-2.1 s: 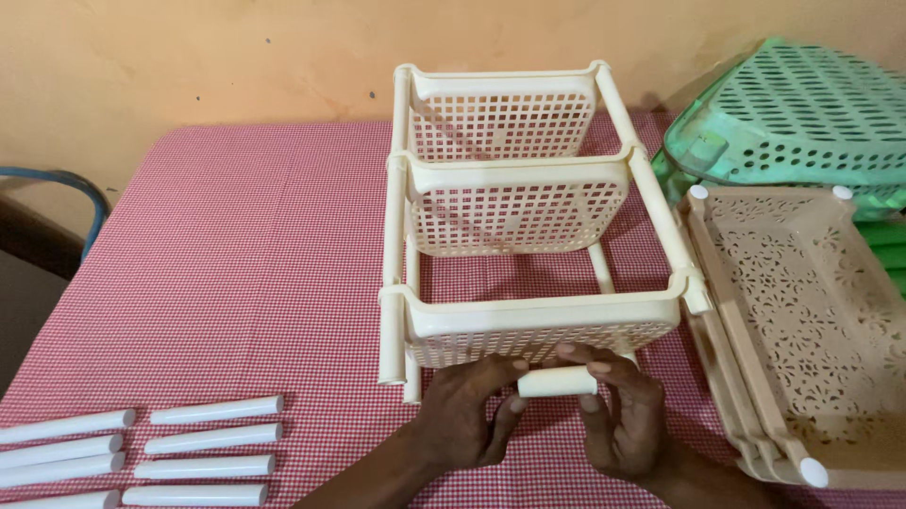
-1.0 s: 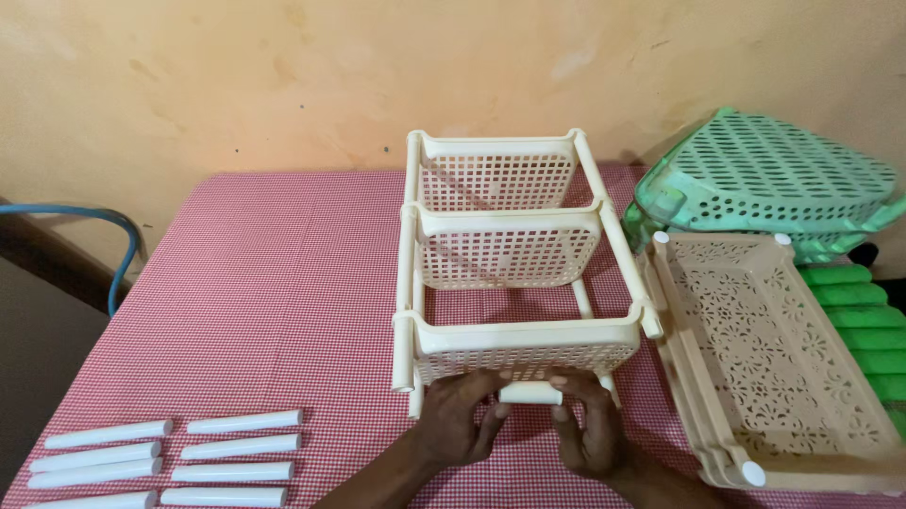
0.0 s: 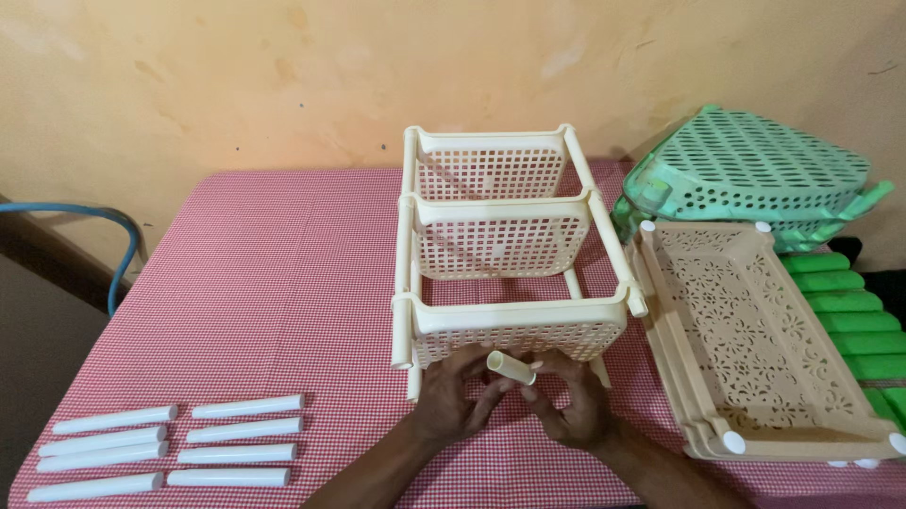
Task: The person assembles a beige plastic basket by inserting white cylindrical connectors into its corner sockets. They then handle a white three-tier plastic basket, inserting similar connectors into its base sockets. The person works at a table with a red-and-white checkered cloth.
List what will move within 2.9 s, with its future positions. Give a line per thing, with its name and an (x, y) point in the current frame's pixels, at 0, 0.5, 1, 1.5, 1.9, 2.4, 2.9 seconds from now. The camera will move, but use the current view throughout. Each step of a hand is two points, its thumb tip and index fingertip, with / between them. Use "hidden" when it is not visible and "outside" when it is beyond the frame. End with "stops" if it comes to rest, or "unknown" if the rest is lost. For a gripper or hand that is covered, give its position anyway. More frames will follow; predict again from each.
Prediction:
left hand: (509, 379)/(487, 349) (515, 392)/(520, 367) (496, 369)/(492, 343) (495, 368)/(492, 340) (493, 368)/(493, 342) (499, 374)/(495, 349) (499, 384)/(501, 355)
right hand: (524, 388)/(533, 365) (537, 384)/(553, 350) (543, 372)/(551, 357) (542, 372)/(548, 358) (543, 371)/(550, 353) (544, 374)/(548, 359) (533, 378)/(541, 362)

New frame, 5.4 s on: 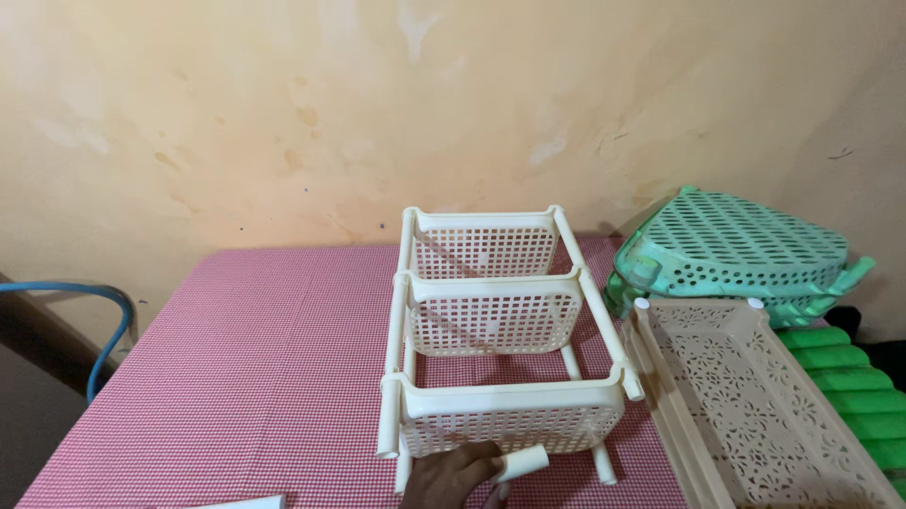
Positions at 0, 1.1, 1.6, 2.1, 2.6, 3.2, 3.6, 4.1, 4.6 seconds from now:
short cream plastic tube: (522, 462) (531, 462) (529, 473) (535, 486) (543, 472) outside outside (53, 479) (40, 496)
left hand: (505, 483)/(492, 465) (514, 480)/(504, 459) (517, 494)/(506, 459) outside/(540, 488) outside/(554, 494) outside outside (54, 502)/(38, 459) outside/(29, 490)
right hand: outside/(573, 489) (555, 483)/(570, 465) (544, 489)/(551, 477) outside/(543, 476) (552, 508)/(572, 465) outside/(587, 504) outside (55, 491)/(44, 462) (35, 505)/(28, 490)

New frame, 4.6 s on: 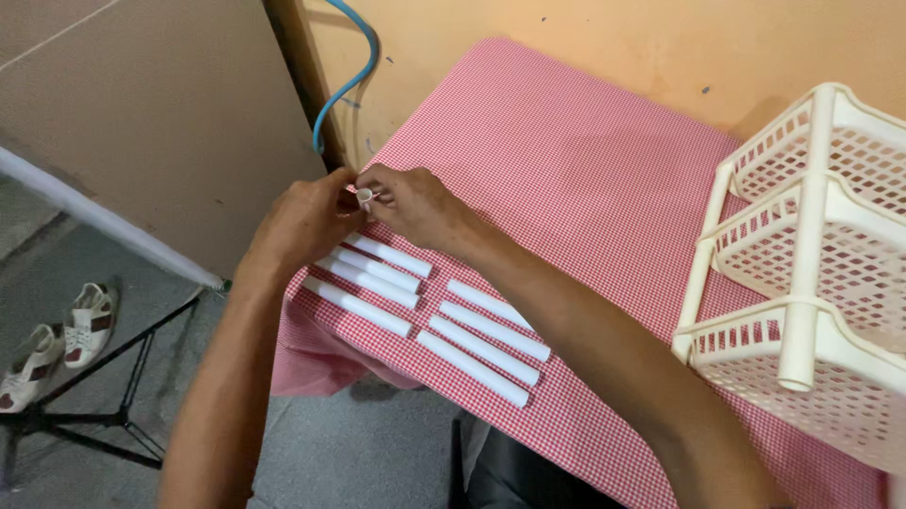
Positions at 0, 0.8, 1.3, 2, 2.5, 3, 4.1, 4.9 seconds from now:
short cream plastic tube: (798, 349) (798, 349) (798, 349) (770, 355) (756, 346) (763, 348) outside outside
left hand: (364, 217)/(358, 190) (394, 205)/(374, 159) (700, 343)/(742, 291) (786, 396)/(804, 329) (757, 377)/(764, 327) (780, 375)/(755, 349) outside outside
right hand: (366, 205)/(359, 189) (393, 223)/(394, 160) (676, 358)/(727, 305) (754, 387)/(794, 354) (755, 361)/(786, 344) (750, 355)/(787, 330) outside outside

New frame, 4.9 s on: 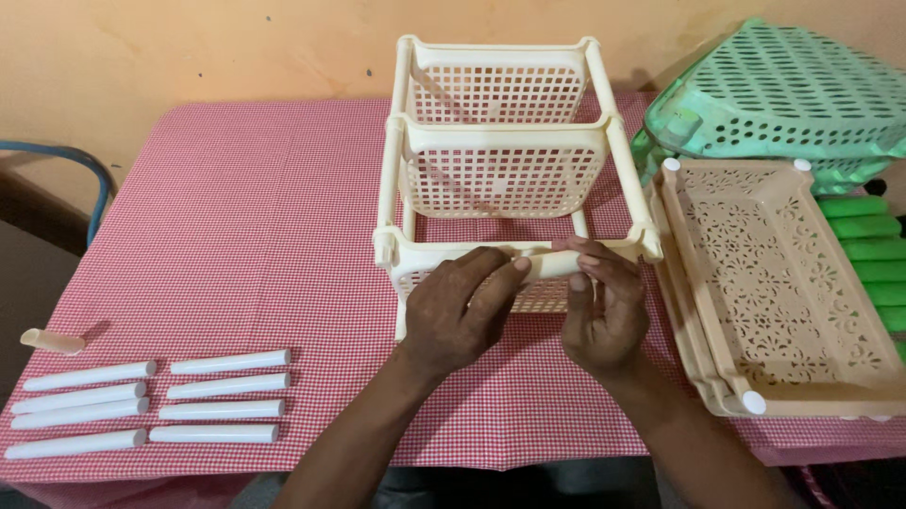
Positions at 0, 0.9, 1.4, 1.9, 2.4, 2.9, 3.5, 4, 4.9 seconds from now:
short cream plastic tube: (549, 264) (537, 296) (540, 284) (548, 278) (553, 273) (564, 266) (545, 271) (563, 289) (561, 282)
left hand: (518, 280)/(520, 258) (531, 302)/(541, 281) (533, 309)/(550, 290) (516, 293)/(503, 263) (516, 284)/(510, 260) (529, 277)/(526, 244) (541, 288)/(528, 257) (544, 310)/(552, 275) (536, 298)/(536, 272)
right hand: (573, 278)/(587, 263) (537, 297)/(544, 275) (573, 287)/(572, 267) (571, 283)/(585, 268) (574, 280)/(593, 277) (572, 275)/(597, 277) (546, 283)/(560, 287) (551, 293)/(572, 273) (578, 287)/(586, 267)

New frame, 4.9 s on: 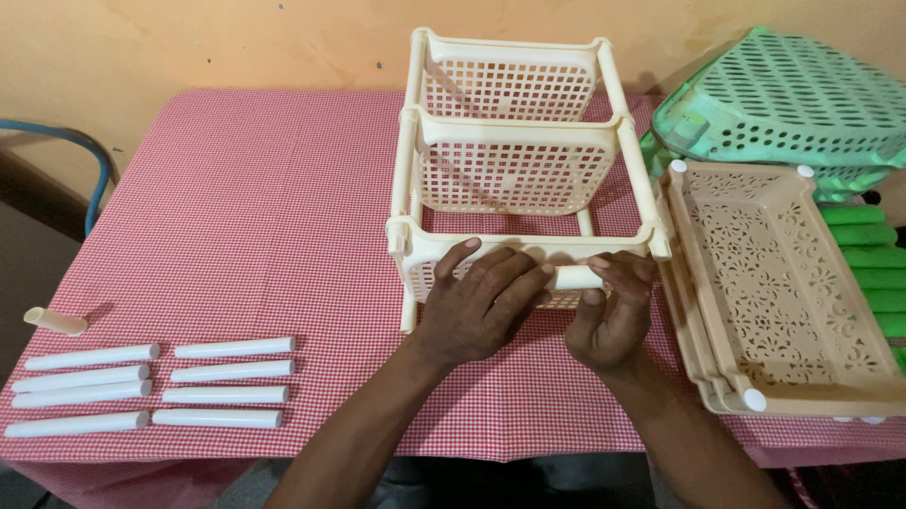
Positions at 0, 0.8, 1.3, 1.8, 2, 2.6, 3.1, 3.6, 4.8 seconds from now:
short cream plastic tube: (573, 279) (566, 282) (558, 278) (351, 325) (208, 320) outside (31, 333) (50, 333) hidden
left hand: (546, 294)/(547, 267) (545, 287)/(551, 256) (559, 298)/(535, 258) (379, 350)/(332, 306) (220, 365)/(175, 320) outside (20, 340)/(11, 325) (32, 338)/(28, 325) (35, 339)/(5, 303)
right hand: (588, 285)/(597, 264) (580, 289)/(593, 269) (558, 284)/(573, 255) (372, 341)/(360, 297) (229, 341)/(203, 285) (17, 338)/(7, 310) (39, 336)/(36, 318) (56, 335)/(56, 318) (91, 362)/(57, 278)

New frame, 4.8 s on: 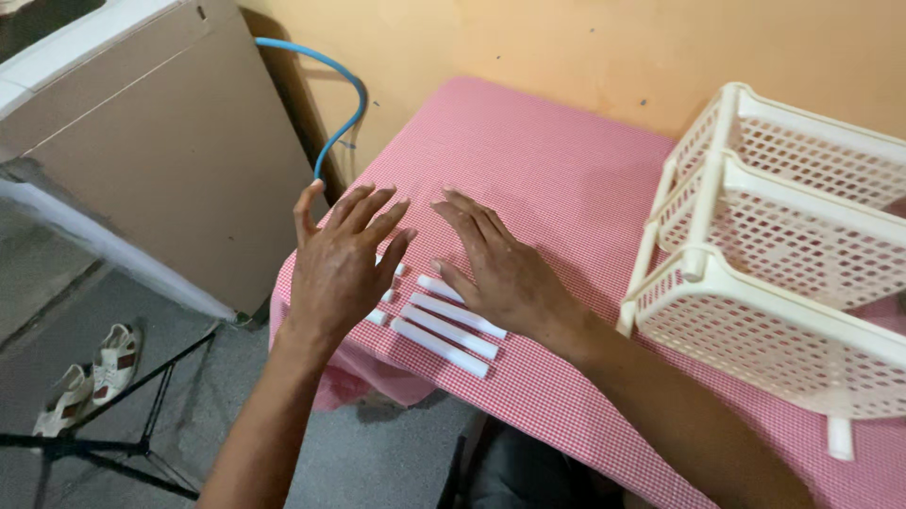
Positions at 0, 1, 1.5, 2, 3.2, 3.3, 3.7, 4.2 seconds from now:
cream three-tier plastic basket rack: (786, 247) (751, 246) (772, 231) (760, 195) (840, 213) (861, 214) (766, 235) (771, 247)
left hand: (410, 235)/(405, 204) (705, 322)/(644, 224) (749, 320)/(720, 218) (869, 345)/outside (738, 356)/(714, 275) (747, 345)/(741, 257) (768, 335)/(905, 306) (828, 394)/(899, 335)
right hand: (434, 267)/(440, 200) (779, 363)/(851, 314) (808, 369)/outside (791, 391)/(867, 364) (811, 357)/outside (850, 361)/outside (836, 381)/outside (844, 412)/outside

